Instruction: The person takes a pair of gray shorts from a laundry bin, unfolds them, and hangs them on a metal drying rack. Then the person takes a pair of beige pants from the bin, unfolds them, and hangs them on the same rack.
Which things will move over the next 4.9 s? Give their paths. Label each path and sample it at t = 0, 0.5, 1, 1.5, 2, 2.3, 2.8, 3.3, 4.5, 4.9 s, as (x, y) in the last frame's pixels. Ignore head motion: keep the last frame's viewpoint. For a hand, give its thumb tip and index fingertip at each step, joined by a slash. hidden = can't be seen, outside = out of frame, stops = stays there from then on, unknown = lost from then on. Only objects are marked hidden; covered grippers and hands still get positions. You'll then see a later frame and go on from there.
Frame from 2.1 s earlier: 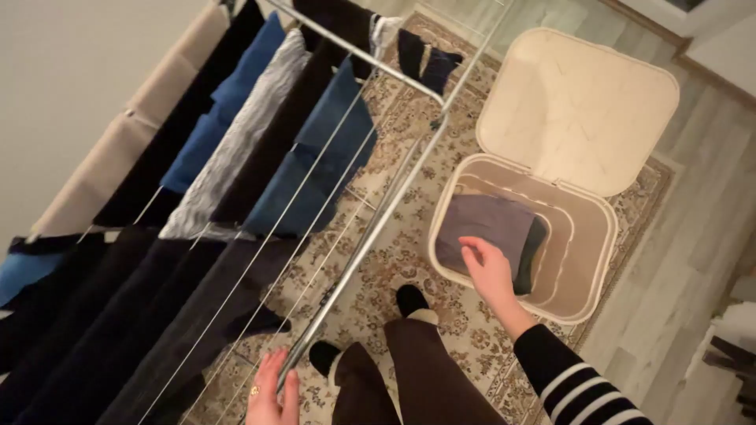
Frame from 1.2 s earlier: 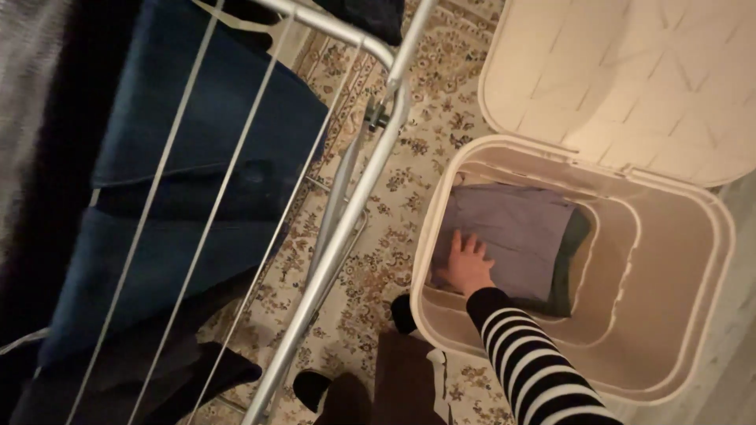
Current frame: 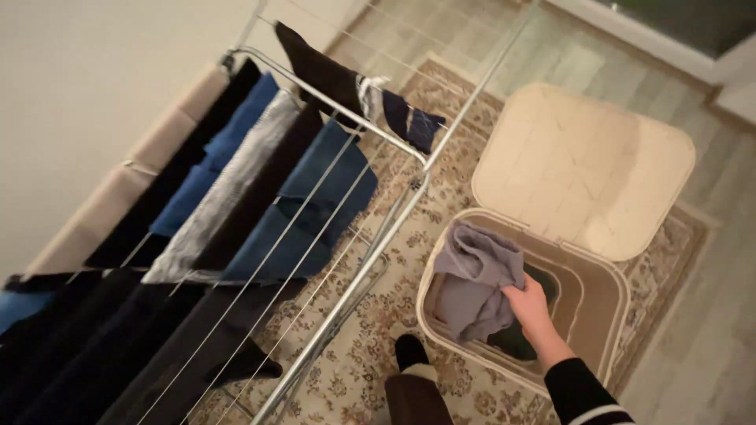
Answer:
gray-lilac pants: (475, 281) (382, 377) outside outside outside outside outside outside outside outside
right hand: (493, 289)/(499, 271) (414, 381)/(403, 356) outside outside outside outside outside outside outside outside

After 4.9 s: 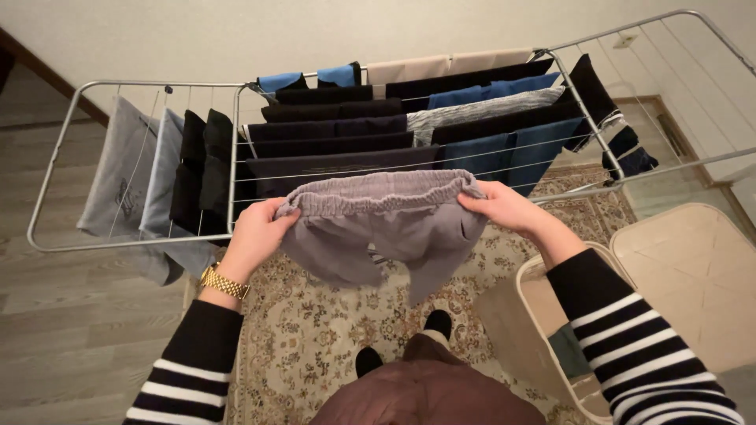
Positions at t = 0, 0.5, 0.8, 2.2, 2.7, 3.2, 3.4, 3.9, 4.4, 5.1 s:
gray-lilac pants: (380, 227) (377, 238) (369, 184) (371, 227) (369, 209) (370, 197) (373, 192) (378, 183) (375, 194) (385, 245)
left hand: (299, 217)/(300, 206) (310, 226)/(302, 215) (258, 143)/(261, 135) (289, 219)/(286, 214) (290, 188)/(281, 202) (281, 150)/(286, 147) (280, 141)/(281, 139) (294, 145)/(285, 130) (281, 191)/(295, 174) (302, 281)/(311, 264)
right hand: (453, 200)/(448, 197) (459, 211)/(454, 208) (498, 136)/(468, 103) (455, 188)/(450, 180) (454, 164)/(457, 156) (471, 142)/(472, 148) (475, 130)/(479, 136) (479, 116)/(470, 110) (483, 151)/(473, 139) (471, 254)/(455, 241)

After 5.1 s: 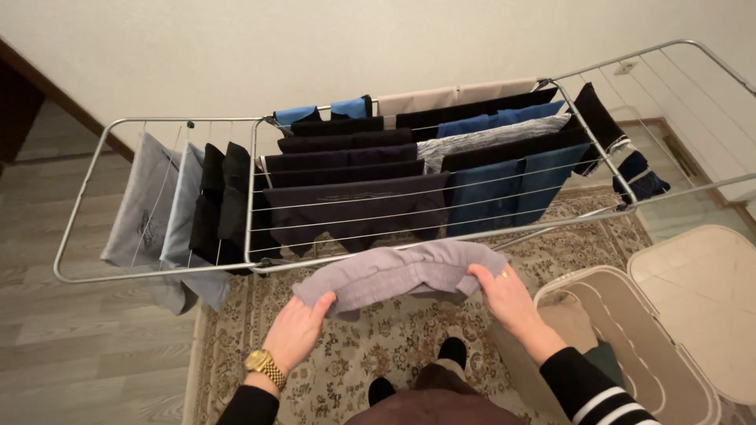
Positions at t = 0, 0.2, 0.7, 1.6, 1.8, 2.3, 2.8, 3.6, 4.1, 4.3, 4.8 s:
gray-lilac pants: (402, 274) (399, 284) (403, 251) (397, 221) (396, 229) (399, 243) (397, 248) (394, 228) (394, 228) (395, 238) (399, 243)
left hand: (321, 313)/(331, 295) (332, 312)/(332, 294) (325, 249)/(337, 230) (340, 197)/(347, 187) (338, 208)/(345, 195) (338, 226)/(341, 210) (337, 227)/(337, 215) (291, 265)/(293, 275) (335, 278)/(313, 266) (344, 289)/(311, 295) (343, 310)/(336, 317)
right hand: (488, 283)/(471, 269) (490, 290)/(469, 277) (491, 228)/(477, 215) (441, 190)/(433, 177) (438, 199)/(431, 185) (433, 206)/(433, 195) (437, 211)/(442, 208) (481, 215)/(481, 232) (470, 256)/(480, 237) (467, 271)/(477, 264) (458, 285)/(474, 287)

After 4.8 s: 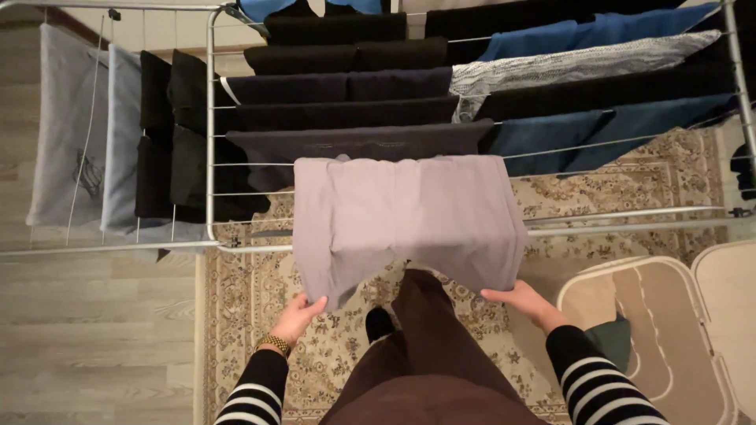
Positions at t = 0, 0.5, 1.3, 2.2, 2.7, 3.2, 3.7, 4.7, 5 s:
gray-lilac pants: (406, 222) (407, 243) (402, 229) (390, 167) (392, 190) (385, 206) (376, 225) (376, 206) (376, 206)
left hand: (330, 297)/(323, 296) (328, 357)/(332, 329) (251, 292)/(288, 258) (207, 135)/(248, 124) (273, 174)/(315, 166) (323, 274)/(336, 264) (291, 315)/(304, 297) (282, 368)/(281, 361) (311, 347)/(315, 341)
right hand: (473, 292)/(492, 282) (483, 337)/(484, 318) (552, 255)/(538, 219) (532, 126)/(507, 127) (460, 175)/(441, 182) (448, 242)/(438, 241) (457, 277)/(440, 264) (501, 343)/(499, 340) (494, 314)/(490, 311)

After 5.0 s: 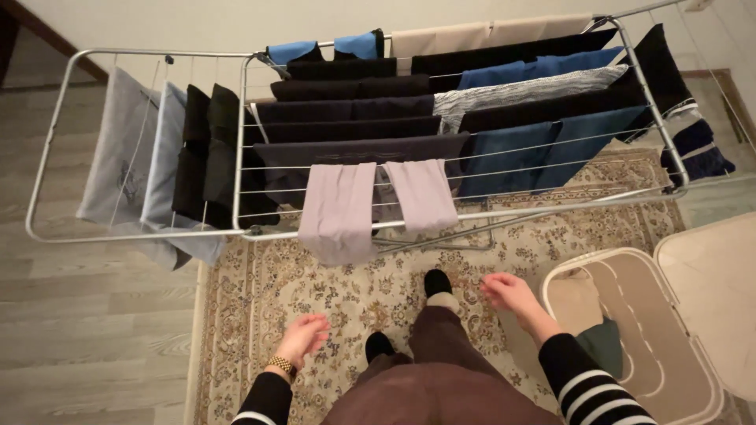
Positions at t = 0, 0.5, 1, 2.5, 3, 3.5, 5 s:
gray-lilac pants: (376, 204) (376, 204) (376, 204) (399, 203) (402, 203) (402, 208) (405, 199)
left hand: (324, 321)/(327, 318) (383, 229)/(389, 227) (384, 202)/(385, 196) (403, 209)/(410, 181) (389, 185)/(391, 182) (392, 188)/(395, 191) (409, 203)/(426, 186)
right hand: (486, 280)/(482, 281) (475, 181)/(469, 186) (448, 175)/(447, 179) (485, 196)/(463, 171) (499, 185)/(472, 175) (486, 190)/(473, 179) (489, 193)/(464, 184)

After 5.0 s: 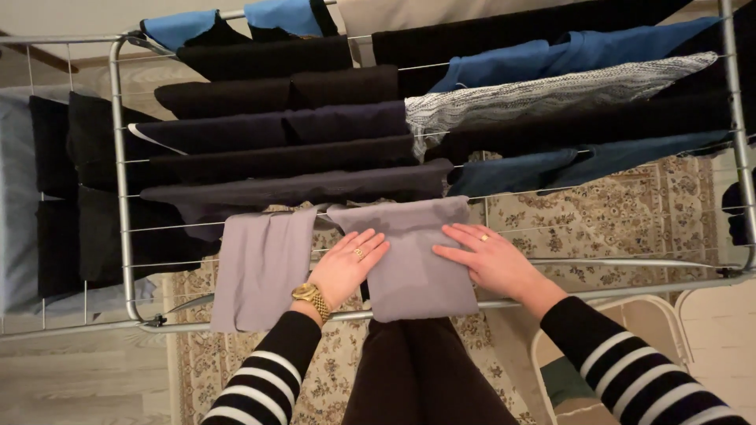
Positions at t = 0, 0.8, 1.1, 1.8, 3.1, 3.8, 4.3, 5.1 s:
gray-lilac pants: (360, 254) (360, 254) (359, 253) (359, 256) (336, 242) (317, 242) (301, 247) (301, 247)
left hand: (363, 266)/(385, 245) (351, 247)/(360, 230) (361, 274)/(382, 244) (360, 249)/(374, 236) (372, 252)/(373, 251) (376, 251)/(374, 255) (365, 254)/(366, 245) (240, 279)/(243, 271)
right hand: (469, 260)/(436, 250) (464, 230)/(448, 214) (467, 262)/(444, 240) (459, 244)/(437, 234) (448, 247)/(439, 237) (441, 244)/(447, 252) (439, 241)/(446, 250) (386, 263)/(377, 256)

